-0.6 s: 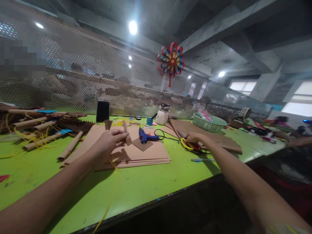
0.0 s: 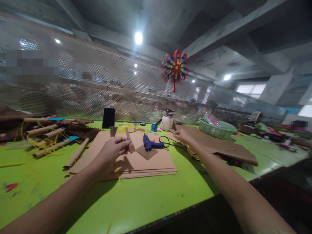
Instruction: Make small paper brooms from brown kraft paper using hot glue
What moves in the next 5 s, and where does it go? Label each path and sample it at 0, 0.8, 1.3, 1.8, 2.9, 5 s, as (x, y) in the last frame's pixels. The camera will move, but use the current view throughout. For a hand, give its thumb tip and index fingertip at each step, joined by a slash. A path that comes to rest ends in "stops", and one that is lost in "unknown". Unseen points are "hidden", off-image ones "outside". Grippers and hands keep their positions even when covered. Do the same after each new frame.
white tape roll: hidden (157, 134) (157, 135) (163, 129) (174, 129) (176, 133)
brown kraft paper strip: (130, 140) (131, 144) (132, 144) (132, 144) (131, 145) (134, 145)
left hand: (134, 142)/(131, 143) (134, 144)/(132, 149) (135, 144)/(133, 149) (136, 144)/(132, 149) (136, 145)/(133, 150) (139, 147)/(135, 150)
right hand: (174, 135)/(173, 136) (163, 136)/(161, 136) (168, 139)/(165, 139) (171, 137)/(171, 137) (179, 134)/(180, 134) unknown

